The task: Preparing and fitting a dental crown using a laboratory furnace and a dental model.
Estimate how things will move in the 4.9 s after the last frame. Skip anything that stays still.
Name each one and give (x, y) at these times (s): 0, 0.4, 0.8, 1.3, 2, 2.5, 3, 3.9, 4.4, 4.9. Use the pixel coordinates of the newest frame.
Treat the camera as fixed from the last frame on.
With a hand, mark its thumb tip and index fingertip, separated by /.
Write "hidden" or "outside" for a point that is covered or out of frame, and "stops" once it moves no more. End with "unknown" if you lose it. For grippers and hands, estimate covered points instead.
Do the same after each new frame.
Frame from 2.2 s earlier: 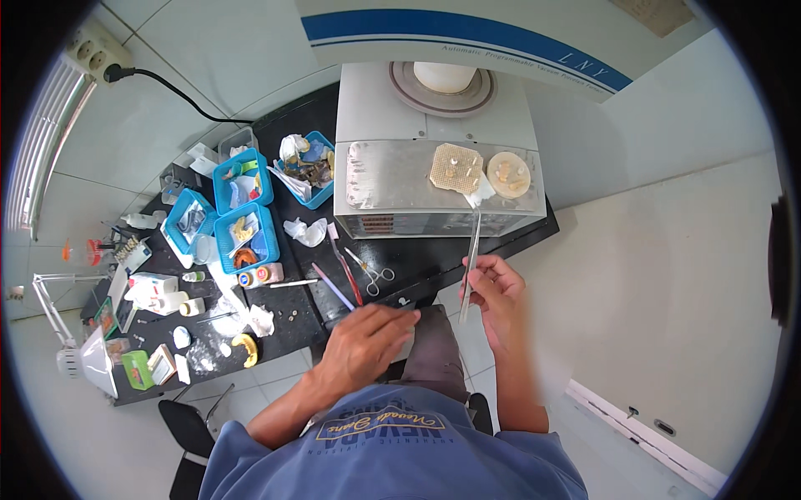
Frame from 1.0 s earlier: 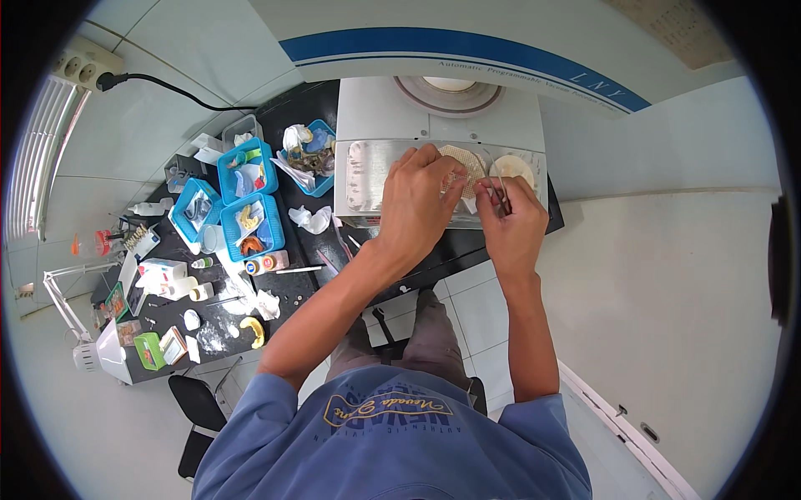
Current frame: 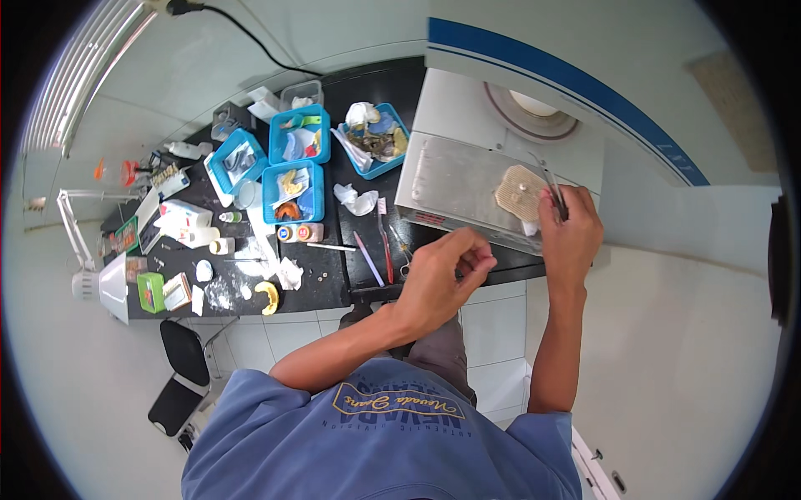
metal tweezers: (553, 190) (540, 252) (460, 250) (402, 237) (458, 305) (511, 280) (499, 267) (502, 259) (506, 259) (541, 227)
honeycomb firing tray: (519, 191) (519, 191) (519, 191) (519, 191) (519, 191) (519, 191) (519, 191) (521, 190) (519, 186) (551, 140)
tiny firing pin: hidden (476, 250) (419, 246) hidden hidden hidden hidden hidden hidden hidden
left hand: (490, 261)/(484, 253) (471, 256)/(472, 247) (415, 248)/(423, 241) (316, 168)/(315, 173) (302, 80)/(300, 74) (320, 175)/(329, 172) (332, 219)/(342, 215) (334, 247)/(342, 243) (337, 254)/(345, 251) (335, 273)/(344, 270)
right hand: (547, 192)/(553, 188) (517, 236)/(524, 234) (426, 242)/(434, 242) (372, 236)/(385, 212) (465, 311)/(446, 299) (507, 288)/(504, 271) (502, 264)/(498, 252) (504, 254)/(500, 243) (506, 253)/(502, 245) (547, 222)/(541, 212)

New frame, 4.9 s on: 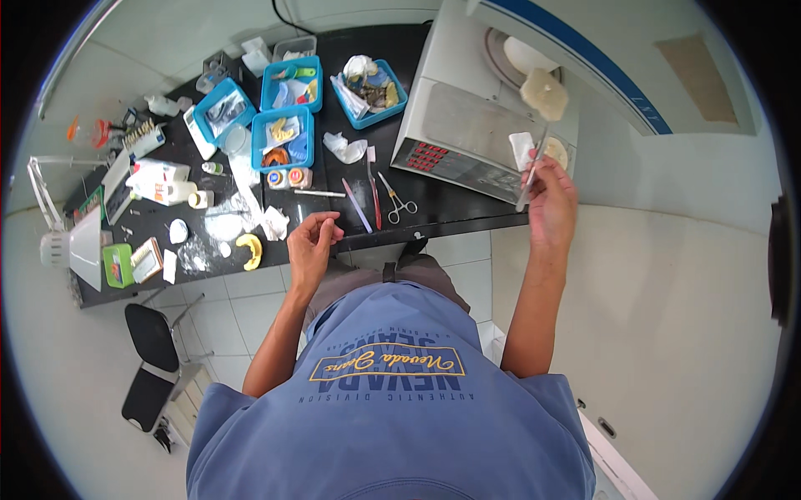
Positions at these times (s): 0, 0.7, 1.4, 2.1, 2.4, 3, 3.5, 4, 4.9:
metal tweezers: (533, 165) (565, 118) (572, 90) (570, 85) (571, 86) (575, 98) (571, 94) (534, 150) (421, 182)
honeycomb firing tray: (544, 94) (559, 60) (558, 40) (553, 38) (552, 38) (545, 41) (551, 44) stops
left hand: (329, 216)/(337, 214) (329, 249)/(336, 246) (340, 258)/(346, 255) (345, 272)/(352, 269) (347, 274)/(353, 271) (348, 280)/(355, 276) (347, 283)/(354, 281) (353, 285)/(357, 281) (368, 314)/(383, 302)
right hand: (538, 161)/(532, 153) (569, 114)/(561, 107) (575, 86)/(569, 82) (575, 82)/(568, 78) (576, 81)/(569, 77) (581, 93)/(573, 91) (575, 85)/(571, 84) (545, 135)/(529, 131) (438, 192)/(437, 184)

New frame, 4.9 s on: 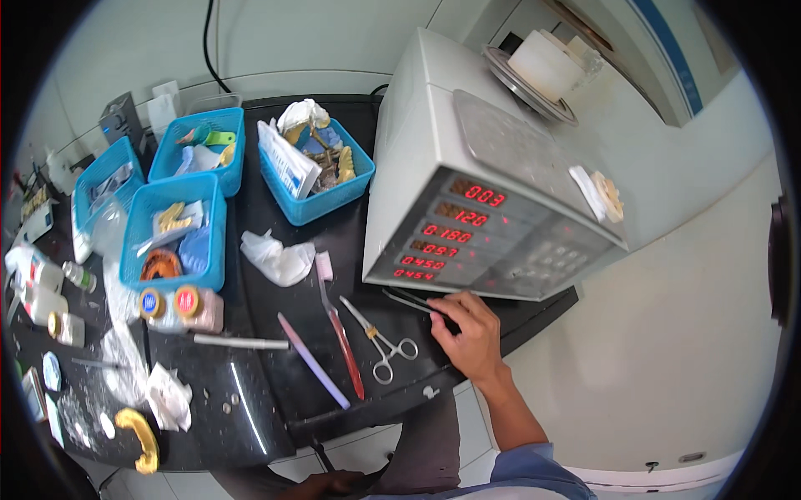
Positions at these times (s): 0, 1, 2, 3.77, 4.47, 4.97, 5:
left hand: (350, 491)/(364, 472) (221, 442)/(205, 433) (215, 439)/(195, 429) unknown
right hand: (439, 312)/(437, 299) (561, 242)/(563, 233) (549, 254)/(566, 235) (546, 250)/(563, 231) (552, 253)/(566, 235) stops

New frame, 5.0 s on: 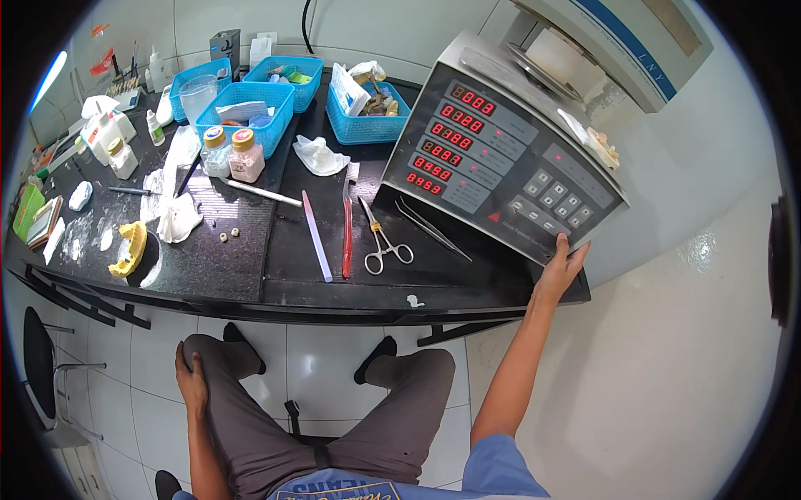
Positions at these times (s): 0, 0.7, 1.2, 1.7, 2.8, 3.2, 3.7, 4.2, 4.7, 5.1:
right hand: (564, 230)/(580, 218) (565, 232)/(583, 219) (566, 233)/(585, 219) (566, 233)/(584, 219) (564, 228)/(595, 223) (562, 234)/(581, 215) (554, 224)/(586, 207) (519, 233)/(524, 215) (509, 224)/(513, 203) (508, 223)/(513, 201)

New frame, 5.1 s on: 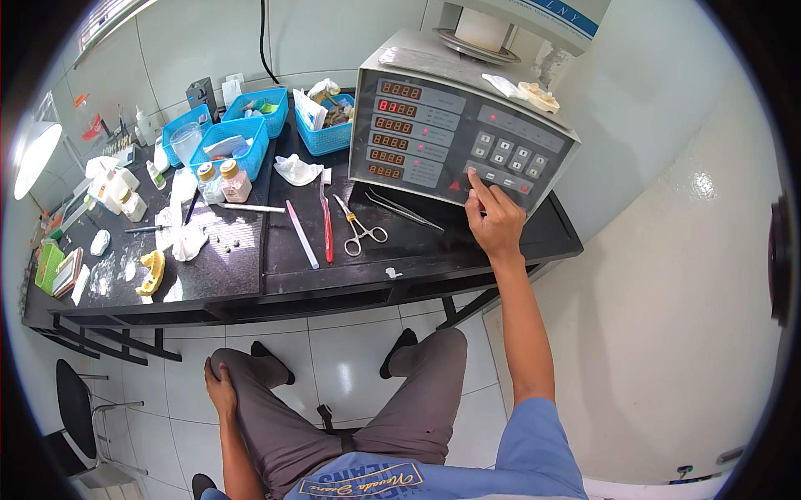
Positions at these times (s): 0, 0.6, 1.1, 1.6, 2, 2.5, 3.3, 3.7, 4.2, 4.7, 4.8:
small white dental crown: hidden hidden hidden hidden (549, 97) (549, 97) (547, 93) (545, 95) (551, 96) (503, 132) (494, 139)
right hand: (474, 189)/(472, 168) (476, 190)/(473, 176) (477, 193)/(475, 186) (499, 196)/(494, 186) (598, 114)/(594, 109) (559, 92)/(555, 90) (553, 94)/(549, 91) (551, 93)/(549, 93) (556, 95)/(551, 93) (586, 88)/(583, 114) (543, 113)/(541, 140)

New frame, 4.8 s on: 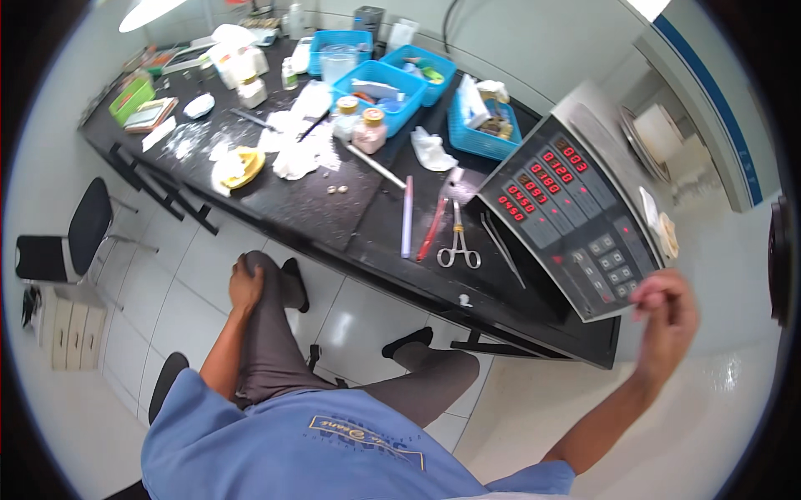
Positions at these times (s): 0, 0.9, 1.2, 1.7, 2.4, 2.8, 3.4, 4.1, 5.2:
small white dental crown: (618, 260) (347, 315) (337, 323) (339, 322) hidden hidden hidden hidden (366, 243)
pale yellow dental model: hidden hidden hidden hidden (430, 76) (430, 76) (438, 71) (403, 124) (344, 231)
left hand: (259, 264)/(242, 249) (330, 319)/(331, 289) (338, 331)/(337, 308) (337, 326)/(328, 314) (282, 144)/(283, 156) (434, 62)/(423, 63) (443, 68)/(441, 65) (418, 100)/(437, 109) (351, 247)/(364, 204)
right hand: (667, 275)/(650, 289) (359, 313)/(360, 298) (351, 322)/(353, 309) (343, 327)/(347, 313) (431, 237)/(428, 240) (423, 233)/(423, 244) (415, 238)/(418, 230) (451, 220)/(451, 212) (375, 248)/(383, 239)

